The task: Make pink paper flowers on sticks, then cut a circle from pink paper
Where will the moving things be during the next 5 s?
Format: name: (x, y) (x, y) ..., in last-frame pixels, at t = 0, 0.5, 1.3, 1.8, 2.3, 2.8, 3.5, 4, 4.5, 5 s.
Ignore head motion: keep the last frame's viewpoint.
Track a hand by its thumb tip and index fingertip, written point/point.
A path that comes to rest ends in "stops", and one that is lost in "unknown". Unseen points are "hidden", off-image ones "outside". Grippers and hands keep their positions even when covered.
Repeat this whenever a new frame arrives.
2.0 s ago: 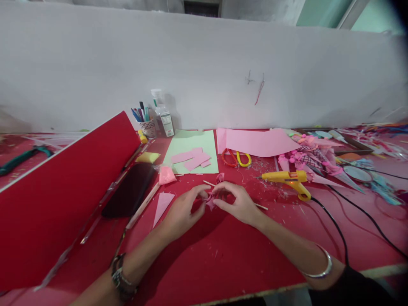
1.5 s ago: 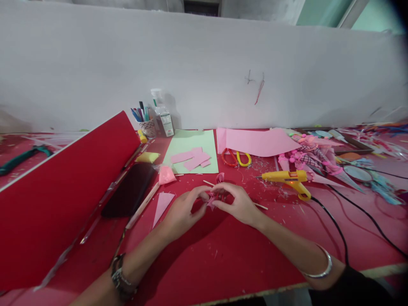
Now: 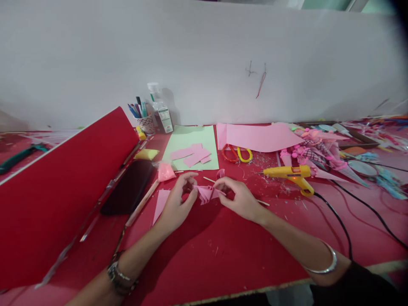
yellow hot glue gun: (293, 174) (293, 174) (293, 174) (293, 174) (293, 174) (293, 174) (293, 174) (293, 174) (289, 173) (260, 155)
curled pink paper petals: (207, 195) (203, 203) (212, 195) (209, 193) (207, 195) (206, 196) (204, 197) (205, 201) (206, 198) (207, 194)
left hand: (197, 188)/(199, 177) (192, 184)/(191, 173) (204, 196)/(207, 189) (198, 191)/(202, 189) (198, 189)/(202, 186) (204, 196)/(206, 186) (208, 204)/(207, 202) (201, 210)/(204, 190) (197, 203)/(206, 198) (198, 194)/(194, 205)
right hand: (221, 196)/(214, 190) (217, 211)/(205, 191) (215, 205)/(207, 192) (216, 196)/(211, 183) (216, 196)/(214, 198) (216, 201)/(212, 203) (216, 199)/(211, 200) (284, 195)/(289, 202) (294, 185)/(297, 186) (252, 170)/(261, 168)

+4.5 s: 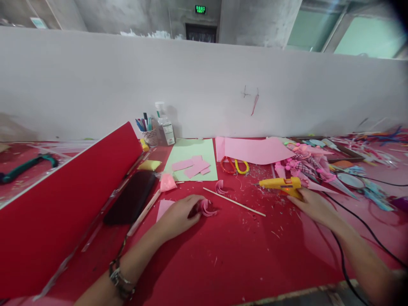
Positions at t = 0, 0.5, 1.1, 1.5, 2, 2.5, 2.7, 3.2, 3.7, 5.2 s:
yellow hot glue gun: (285, 185) (257, 168) (251, 187) (252, 188) (249, 188) (249, 187) (250, 188) (248, 188) (246, 188) (241, 189)
curled pink paper petals: (207, 208) (208, 204) (207, 201) (207, 202) (208, 202) (207, 202) (207, 201) (206, 200) (205, 199) (203, 196)
left hand: (198, 213)/(206, 208) (199, 204)/(195, 215) (196, 202)/(193, 212) (196, 202)/(193, 212) (196, 203)/(193, 212) (196, 203)/(192, 212) (196, 202)/(193, 212) (196, 201)/(193, 211) (195, 201)/(193, 210) (194, 197)/(191, 206)
right hand: (289, 196)/(293, 197) (249, 181)/(258, 180) (241, 193)/(249, 197) (244, 194)/(251, 199) (244, 195)/(252, 203) (245, 194)/(251, 202) (245, 194)/(253, 204) (245, 195)/(251, 202) (245, 195)/(250, 201) (243, 196)/(244, 195)

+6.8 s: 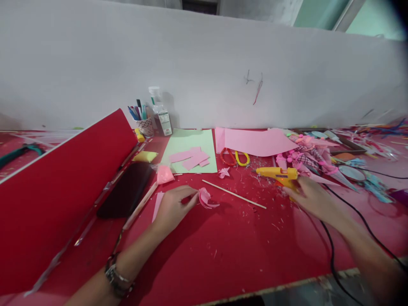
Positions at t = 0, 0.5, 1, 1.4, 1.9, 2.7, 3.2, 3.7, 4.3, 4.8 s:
curled pink paper petals: (205, 198) (201, 198) (203, 203) (204, 202) (205, 203) (205, 204) (207, 207) (208, 209) stops
curled pink paper petals: (224, 173) (224, 173) (219, 172) (223, 200) (216, 206) (211, 202) (210, 205) stops
left hand: (198, 195)/(199, 199) (194, 193)/(198, 195) (195, 197)/(200, 197) (197, 198)/(201, 198) (197, 199)/(202, 199) (199, 200)/(203, 200) (201, 203)/(204, 202) (202, 203)/(206, 203) stops
right hand: (288, 188)/(292, 188) (229, 168)/(225, 165) (224, 171)/(217, 168) (223, 198)/(228, 191) (223, 208)/(221, 210) (222, 201)/(217, 204) (219, 207)/(215, 208) stops

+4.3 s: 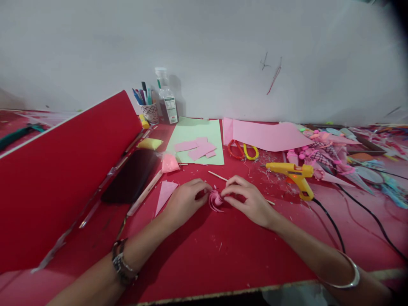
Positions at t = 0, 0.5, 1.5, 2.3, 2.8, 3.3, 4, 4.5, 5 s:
left hand: (209, 195)/(213, 195) (208, 193)/(214, 192) (213, 199)/(215, 200) (213, 199)/(215, 201) (214, 199)/(213, 202) (213, 203)/(213, 205) (214, 204)/(214, 206) (214, 204)/(215, 207) (207, 198)/(212, 204)

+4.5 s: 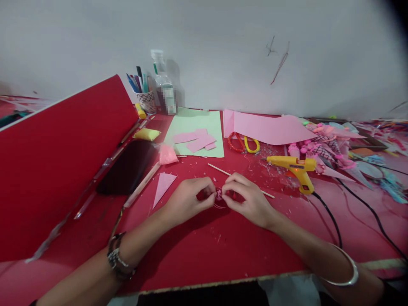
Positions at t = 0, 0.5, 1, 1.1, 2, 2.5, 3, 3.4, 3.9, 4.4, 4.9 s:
left hand: (213, 196)/(213, 200) (205, 190)/(211, 196) (207, 188)/(211, 195) (208, 189)/(213, 192) (214, 195)/(220, 193) (215, 195)/(220, 195) (214, 193)/(218, 196) (214, 194)/(219, 196) (215, 195)/(219, 197) (214, 195)/(215, 194) (213, 195)/(214, 196)

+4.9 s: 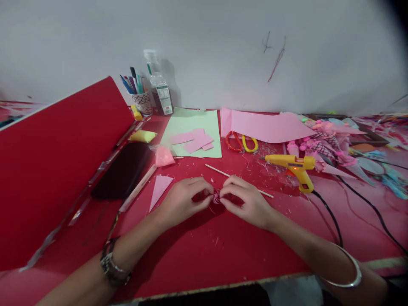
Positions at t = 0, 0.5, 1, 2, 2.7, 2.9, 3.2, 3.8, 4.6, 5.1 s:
curled pink paper petals: (216, 199) (216, 199) (216, 199) (218, 199) (216, 196) (215, 196) (215, 196) (221, 184) (221, 187) (218, 178)
left hand: (210, 197)/(211, 198) (210, 196)/(211, 198) (210, 196)/(214, 199) (211, 197)/(215, 197) (221, 211)/(221, 181) (222, 211)/(221, 179) (220, 207)/(223, 184) (210, 197)/(213, 177) (212, 195)/(212, 179) (205, 183)/(205, 171)
right hand: (223, 200)/(220, 201) (222, 202)/(219, 202) (223, 202)/(220, 202) (226, 200)/(225, 202) (226, 200)/(225, 201) (226, 199)/(226, 198) (228, 198)/(227, 198) (231, 183)/(229, 186) (225, 188)/(225, 190) (230, 187)/(236, 175)

